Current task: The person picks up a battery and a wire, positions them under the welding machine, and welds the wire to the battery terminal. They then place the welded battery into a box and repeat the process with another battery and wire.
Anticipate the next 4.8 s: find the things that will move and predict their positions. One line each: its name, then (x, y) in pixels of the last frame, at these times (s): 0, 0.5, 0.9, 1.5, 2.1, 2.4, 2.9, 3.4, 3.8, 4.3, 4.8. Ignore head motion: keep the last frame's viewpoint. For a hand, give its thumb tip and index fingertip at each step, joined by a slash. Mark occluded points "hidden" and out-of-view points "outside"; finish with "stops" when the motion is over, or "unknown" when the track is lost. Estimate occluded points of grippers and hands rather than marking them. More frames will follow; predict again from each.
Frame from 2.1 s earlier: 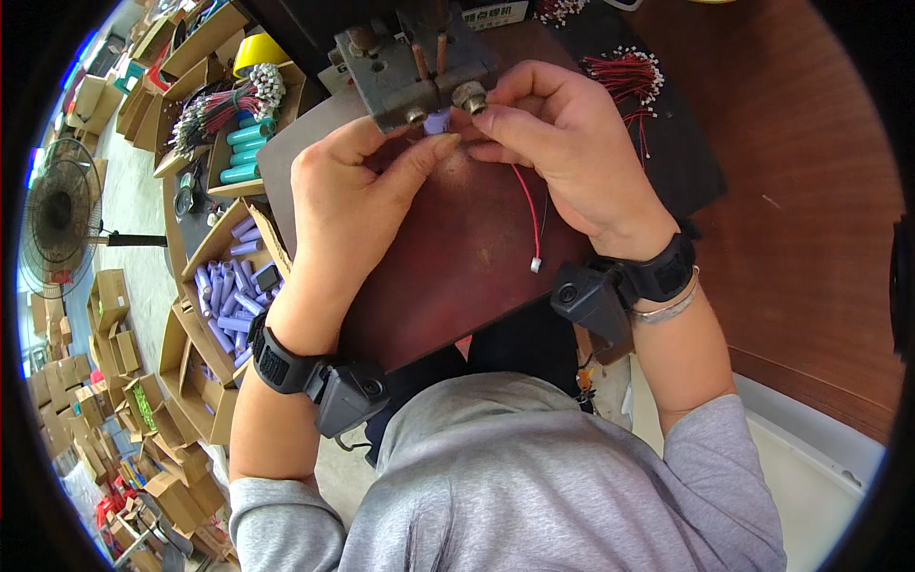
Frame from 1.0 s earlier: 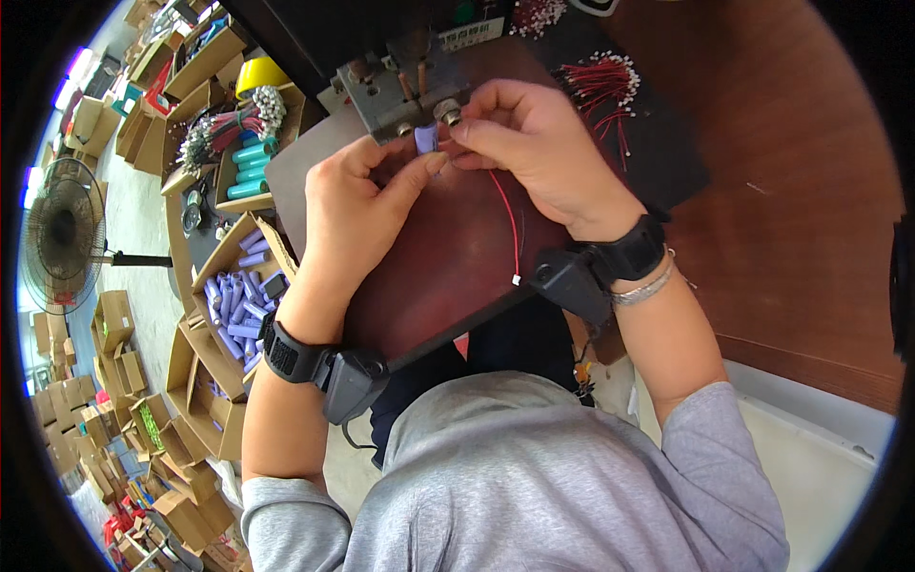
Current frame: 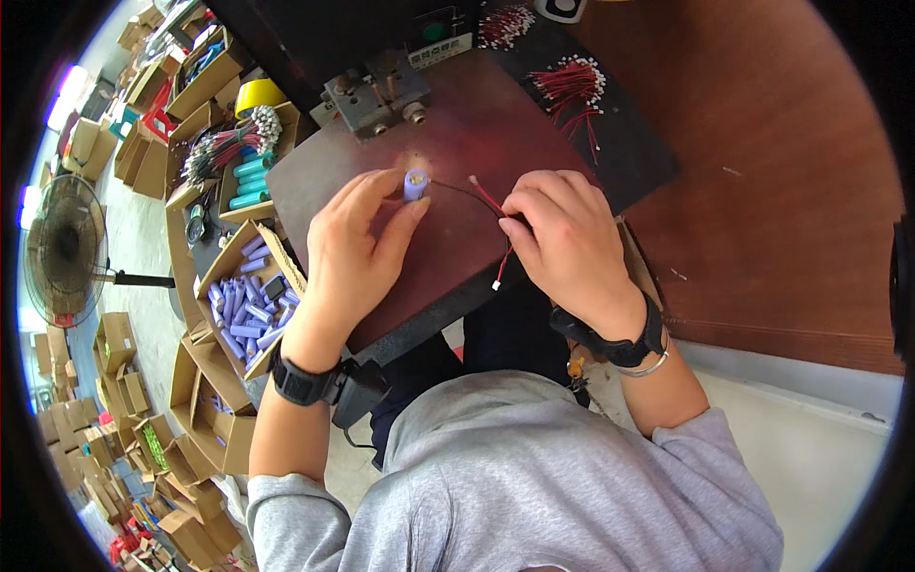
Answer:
purple cylindrical battery: (416, 186) (399, 263) (363, 240) (360, 303) (356, 290) (390, 171) (407, 146) stops
red and black wire with white connector: (505, 217) (480, 217) (471, 269) (503, 358) (517, 272) (468, 157) (421, 137) (419, 136) (419, 135) (417, 134) (456, 126)
left hand: (418, 205)/(402, 180) (401, 300)/(418, 227) (363, 262)/(381, 215) (321, 349)/(359, 255) (350, 285)/(361, 262) (391, 182)/(381, 168) (413, 167)/(407, 146) stops
right hand: (513, 224)/(521, 211) (474, 202)/(487, 176) (492, 282)/(478, 207) (506, 308)/(475, 308) (538, 242)/(520, 235) (508, 148)/(491, 142) (432, 135)/(433, 130) (425, 128)/(436, 134) (425, 126)/(436, 132) (427, 132)/(433, 135) (428, 132)/(429, 128)

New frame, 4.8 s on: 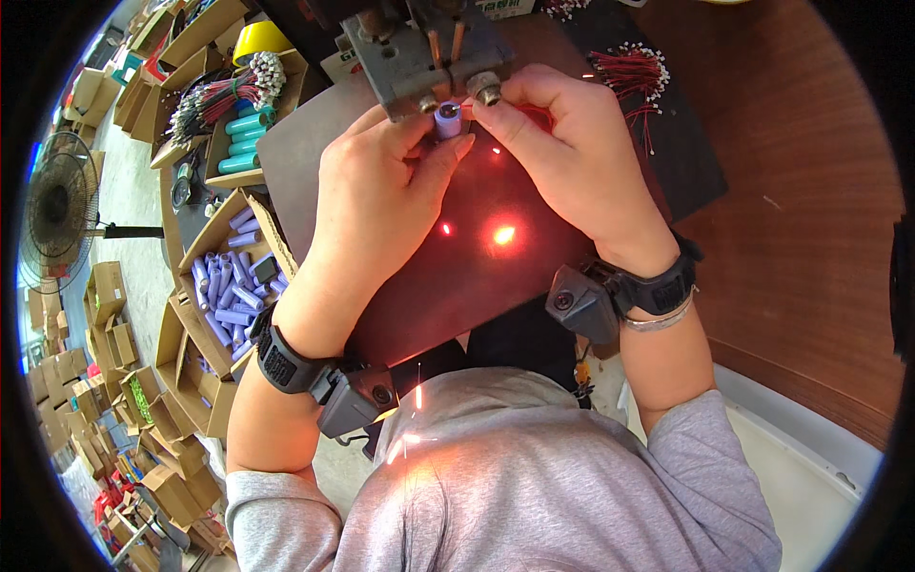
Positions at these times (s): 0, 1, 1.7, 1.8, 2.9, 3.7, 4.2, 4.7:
purple cylindrical battery: (449, 122) (459, 142) hidden hidden hidden hidden hidden hidden
red and black wire with white connector: (523, 110) (479, 134) hidden hidden hidden hidden hidden hidden
red and black wire with white connector: hidden hidden hidden hidden (727, 101) (601, 205) (500, 298) (550, 298)
left hand: (458, 148)/(454, 120) (463, 170)/(455, 140) (437, 166)/(435, 149) (434, 166)/(432, 150) (448, 175)/(446, 156) (490, 322)/(484, 299) (357, 315)/(346, 291) (236, 265)/(243, 250)
right hand: (486, 112)/(484, 105) (496, 129)/(493, 123) (696, 234)/(698, 223) (686, 215)/(687, 203) (763, 144)/(766, 138) (556, 328)/(574, 279) (494, 341)/(482, 332) (546, 316)/(544, 305)

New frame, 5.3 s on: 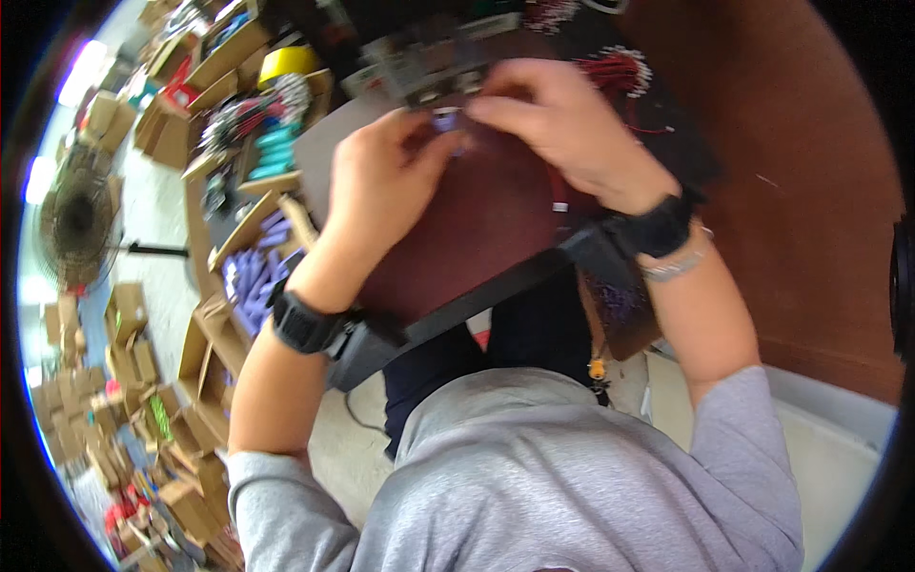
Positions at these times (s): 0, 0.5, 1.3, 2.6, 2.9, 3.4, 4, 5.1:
purple cylindrical battery: (448, 123) (439, 117) (443, 117) (444, 118) (435, 169) (423, 203) (435, 148) (447, 126)
red and black wire with white connector: (555, 179) (539, 172) (537, 173) (538, 177) (537, 150) (571, 199) (526, 146) hidden
left hand: (438, 144)/(418, 127) (445, 136)/(429, 114) (446, 130)/(431, 113) (452, 135)/(434, 117) (442, 173)/(423, 156) (423, 205)/(410, 156) (431, 164)/(444, 144) (450, 150)/(443, 111)
right hand: (472, 111)/(473, 113) (466, 105)/(462, 107) (470, 105)/(468, 110) (469, 110)/(464, 110) (548, 188)/(560, 178) (545, 261)/(543, 228) (536, 162)/(532, 146) (467, 109)/(466, 108)

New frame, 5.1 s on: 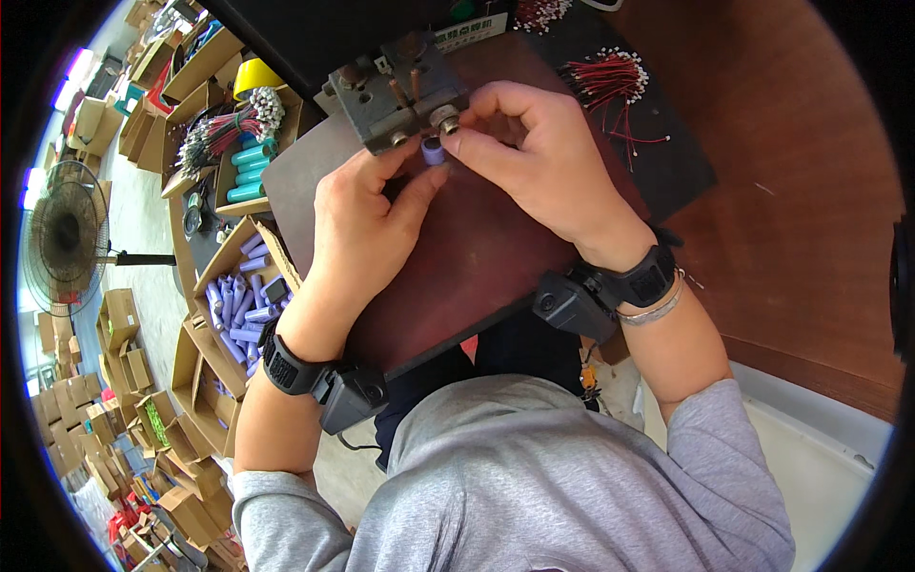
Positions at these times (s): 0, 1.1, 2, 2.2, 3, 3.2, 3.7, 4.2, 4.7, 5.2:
purple cylindrical battery: (433, 150) (427, 146) (427, 144) (427, 148) (429, 142) (428, 145) (685, 275) hidden hidden hidden
red and black wire with white connector: hidden hidden (440, 129) (439, 137) (441, 134) (442, 139) (704, 260) hidden hidden hidden
red and black wire with white connector: (636, 140) (636, 140) (636, 140) (636, 140) (636, 140) (636, 140) (636, 140) (614, 136) (667, 126) (739, 119)
left hand: (437, 177)/(429, 133) (431, 167)/(427, 137) (431, 168)/(422, 141) (433, 168)/(422, 141) (433, 171)/(423, 142) (436, 171)/(426, 139) (426, 177)/(422, 159) (413, 181)/(409, 171) (418, 183)/(411, 172) (377, 219)/(369, 197)
right hand: (455, 136)/(454, 132) (451, 139)/(454, 133) (449, 140)/(452, 134) (452, 141)/(455, 136) (453, 143)/(453, 139) (457, 144)/(457, 138) (705, 266)/(704, 254) (626, 143)/(626, 135) (597, 138)/(600, 132) (760, 106)/(753, 94)

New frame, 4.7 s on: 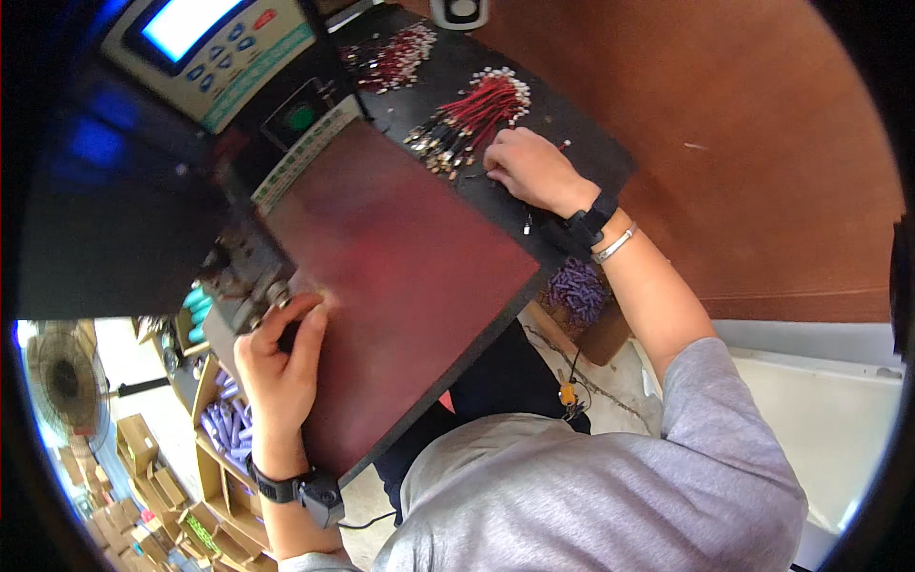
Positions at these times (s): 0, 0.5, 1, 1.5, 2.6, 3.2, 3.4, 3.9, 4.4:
purple cylindrical battery: hidden hidden hidden (290, 309) (310, 276) (313, 281) stops
red and black wire with white connector: (549, 143) (616, 107) (567, 163) (299, 311) (372, 304) (374, 303) (374, 304) (372, 316) (370, 322)
left hand: (315, 313)/(308, 302) (295, 354)/(284, 335) (240, 388)/(235, 385) (298, 332)/(278, 313) (317, 292)/(301, 274) (316, 296)/(302, 279) stops
right hand: (495, 173)/(495, 166) (639, 79)/(628, 67) (582, 148)/(574, 126) (328, 297)/(330, 289) (322, 259)/(327, 263) (330, 262)/(331, 267) (330, 262)/(331, 267) (327, 267)/(330, 268) (327, 270)/(332, 274)

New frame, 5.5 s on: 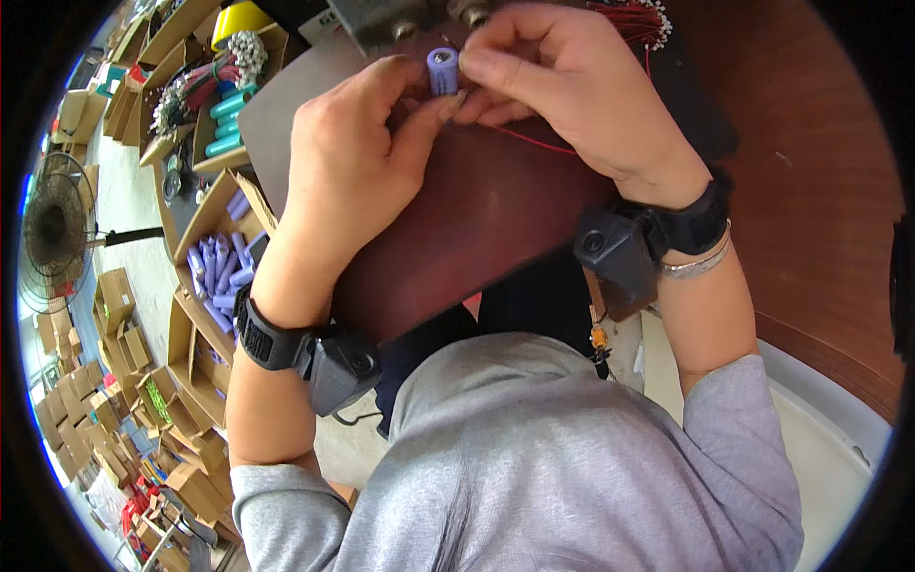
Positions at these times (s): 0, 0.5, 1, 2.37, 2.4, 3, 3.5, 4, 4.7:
red and black wire with white connector: (538, 143) (533, 150) (534, 156) (458, 48) (458, 48) (457, 46) (456, 44) stops
right hand: (474, 50)/(463, 60) (475, 60)/(465, 72) (475, 62)/(467, 74) (476, 56)/(481, 54) (476, 55)/(481, 54) (480, 56)/(484, 59) (474, 46)/(469, 60) stops

